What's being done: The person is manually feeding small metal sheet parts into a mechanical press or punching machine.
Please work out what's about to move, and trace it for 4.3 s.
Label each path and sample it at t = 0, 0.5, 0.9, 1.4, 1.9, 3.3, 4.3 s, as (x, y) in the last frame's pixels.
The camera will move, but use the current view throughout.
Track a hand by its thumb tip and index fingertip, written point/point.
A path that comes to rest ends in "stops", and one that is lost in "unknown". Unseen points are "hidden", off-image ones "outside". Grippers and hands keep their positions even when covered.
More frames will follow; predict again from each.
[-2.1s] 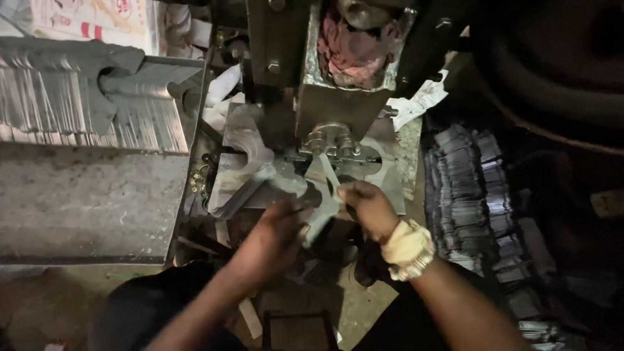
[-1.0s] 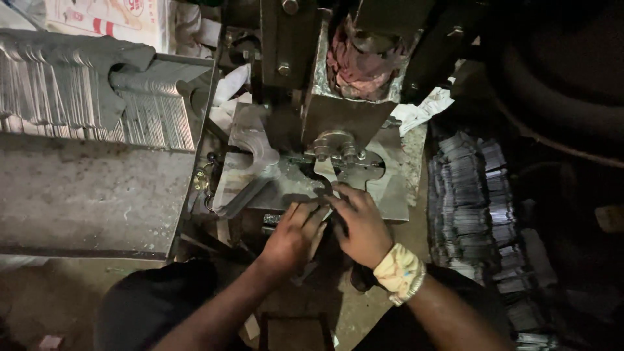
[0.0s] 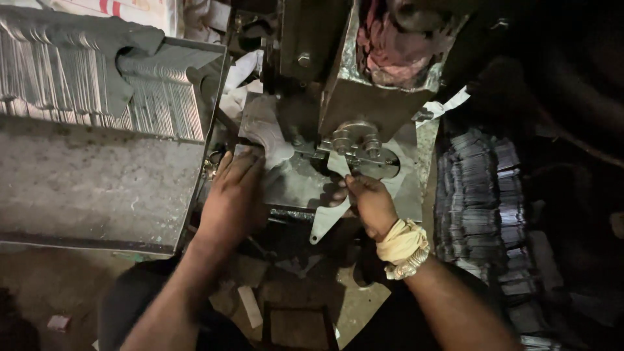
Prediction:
flat notched metal plate: (346, 195) (352, 186) (415, 191) (412, 173) (412, 173) (412, 173) hidden
flat notched metal plate: (273, 151) (344, 203) (353, 196) (356, 195) (350, 190) (373, 213) (412, 175)
flat notched metal plate: hidden (272, 157) (272, 157) (272, 157) (272, 157) (349, 202) (355, 197)
left hand: (260, 189)/(263, 162) (317, 242)/(325, 222) (338, 231)/(341, 207) (339, 231)/(345, 204) (334, 240)/(341, 220) (334, 240)/(338, 217) (337, 234)/(347, 210)
right hand: (348, 178)/(339, 186) (358, 188)/(352, 190) (425, 184)/(424, 182) (408, 174)/(418, 163) (345, 224)/(339, 198) (382, 210)/(377, 208) (376, 206)/(364, 182)

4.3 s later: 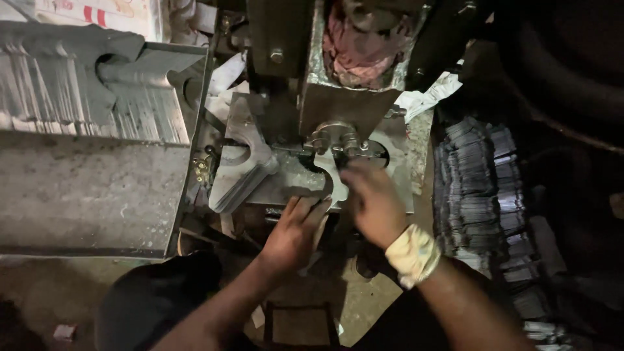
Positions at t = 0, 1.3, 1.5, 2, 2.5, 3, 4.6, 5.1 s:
flat notched metal plate: (336, 188) (333, 182) (340, 190) (394, 167) (384, 180) stops
flat notched metal plate: (256, 158) (306, 191) (331, 202) (340, 189) (333, 189) (331, 210) hidden hidden
left hand: (321, 226)/(328, 201) (288, 235)/(297, 208) (311, 240)/(322, 214) (318, 228)/(332, 198) (320, 245)/(329, 217) (257, 209)/(247, 200) unknown
right hand: (359, 197)/(345, 173) (335, 174)/(330, 182) (346, 190)/(342, 190) (401, 151)/(405, 146) (345, 224)/(333, 202) (333, 199)/(327, 208) (249, 338)/(249, 345) (259, 320)/(255, 321)

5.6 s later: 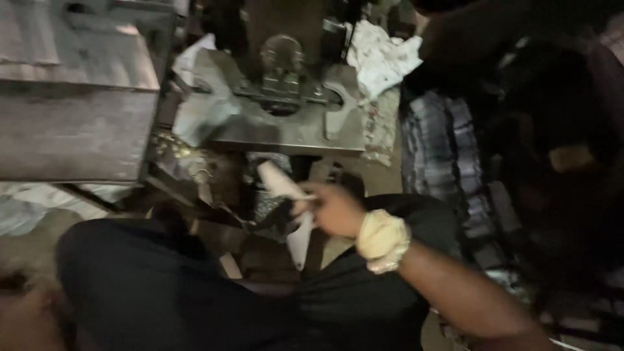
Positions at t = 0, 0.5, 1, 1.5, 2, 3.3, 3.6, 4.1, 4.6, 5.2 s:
flat notched metal plate: (305, 207) (302, 147) (303, 152) (305, 145) (305, 139) (355, 112) (355, 112) (355, 112) (355, 112) hidden
flat notched metal plate: (216, 99) (216, 99) (216, 99) (229, 102) (288, 130) (296, 127) (304, 150) (301, 138) (303, 129) (356, 119)
flat notched metal plate: hidden hidden hidden hidden (217, 74) (217, 74) (217, 74) (220, 86) (287, 118) (300, 118)
left hand: (56, 259)/(33, 254) (212, 123)/(211, 109) (218, 149)/(209, 108) (226, 147)/(222, 107) (269, 165)/(277, 149) (281, 175)/(291, 147) (231, 123)/(228, 100) (220, 141)/(214, 104) (263, 176)/(279, 151) (287, 167)/(297, 140)
right hand: (300, 201)/(291, 189) (305, 135)/(298, 142) (304, 141)/(297, 148) (302, 126)/(297, 134) (309, 134)/(308, 139) (299, 150)/(290, 127) (304, 146)/(300, 149) (301, 126)/(294, 135) (309, 127)/(305, 134) (361, 100)/(364, 97)

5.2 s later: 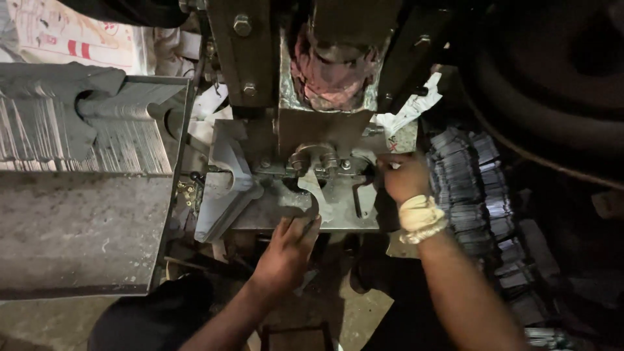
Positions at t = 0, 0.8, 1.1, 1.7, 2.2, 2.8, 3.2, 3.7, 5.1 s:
flat notched metal plate: (322, 206) (312, 211) (321, 227) (318, 206) (349, 218) (372, 179) (372, 179) (372, 179) hidden
bluish notched metal plate: (240, 182) (240, 182) (240, 182) (237, 183) (323, 214) (324, 206) (316, 201) (317, 231) (383, 182)
flat notched metal plate: hidden hidden hidden hidden (235, 184) (235, 184) (235, 184) (235, 184) (322, 205)
left hand: (306, 248)/(317, 218) (307, 254)/(309, 235) (238, 212)/(231, 197) (238, 228)/(238, 196) (302, 260)/(312, 227) (311, 246)/(315, 218) (306, 251)/(311, 224) (250, 227)/(242, 207) (305, 251)/(314, 225)
right hand: (382, 162)/(386, 157) (319, 242)/(308, 221) (323, 212)/(318, 219) (319, 192)/(313, 200) (361, 212)/(360, 209) (384, 163)/(390, 154) (323, 239)/(310, 206) (316, 229)/(314, 232) (392, 168)/(394, 165)

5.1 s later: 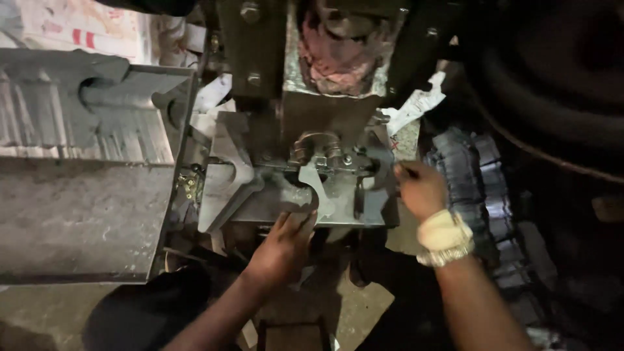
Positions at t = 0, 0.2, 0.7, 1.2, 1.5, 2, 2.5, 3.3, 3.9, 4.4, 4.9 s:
flat notched metal plate: (324, 202) (326, 201) (321, 202) (324, 220) (320, 200) (324, 203) (386, 197) (383, 170) stops
flat notched metal plate: (241, 175) (241, 175) (241, 175) (241, 175) (241, 175) (281, 199) (324, 204) (315, 198) (322, 213) (318, 201) (339, 216)
flat notched metal plate: hidden hidden hidden hidden hidden (238, 178) (238, 178) (238, 178) (238, 178) (234, 175) (315, 209)
left hand: (305, 248)/(315, 222) (309, 244)/(316, 214) (309, 246)/(314, 220) (239, 215)/(236, 192) (228, 217)/(224, 183) (256, 235)/(267, 208) (308, 242)/(315, 217) (307, 245)/(311, 221) (222, 218)/(218, 185) (228, 219)/(226, 185) (292, 245)/(301, 219)
right hand: (395, 166)/(397, 163) (387, 156)/(390, 151) (334, 234)/(322, 204) (322, 216)/(321, 219) (316, 186)/(311, 196) (320, 190)/(315, 198) (389, 188)/(390, 185) (332, 228)/(318, 204) (321, 203)/(315, 210) (318, 189)/(312, 196) (350, 205)/(346, 203)

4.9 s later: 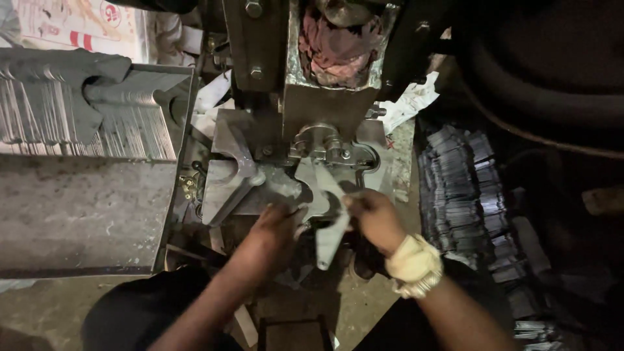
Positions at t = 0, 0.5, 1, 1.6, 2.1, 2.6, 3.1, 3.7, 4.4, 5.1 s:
flat notched metal plate: (340, 209) (384, 172) (384, 164) (384, 164) (384, 164) (384, 164) hidden hidden hidden hidden
flat notched metal plate: (318, 200) (327, 196) (321, 195) (324, 208) (325, 198) (326, 203) (384, 169) (383, 163) stops
flat notched metal plate: (244, 171) (244, 171) (244, 171) (244, 171) (246, 172) (306, 201) (325, 196) (319, 189) (324, 199) (321, 192)
flat notched metal plate: hidden hidden hidden hidden hidden (243, 172) (243, 172) (243, 172) (243, 172) (289, 198)
left hand: (296, 235)/(304, 210) (313, 233)/(320, 209) (310, 237)/(315, 215) (239, 207)/(231, 177) (235, 210)/(232, 179) (277, 237)/(290, 216) (310, 231)/(318, 207) (311, 232)/(314, 207) (234, 205)/(229, 182) (277, 237)/(286, 213)
right hand: (351, 197)/(348, 196) (387, 151)/(392, 145) (327, 224)/(316, 195) (325, 201)/(319, 206) (323, 183)/(314, 192) (331, 198)/(333, 202) (390, 154)/(393, 150) (333, 226)/(319, 193) (320, 185)/(315, 196) (329, 184)/(323, 189)

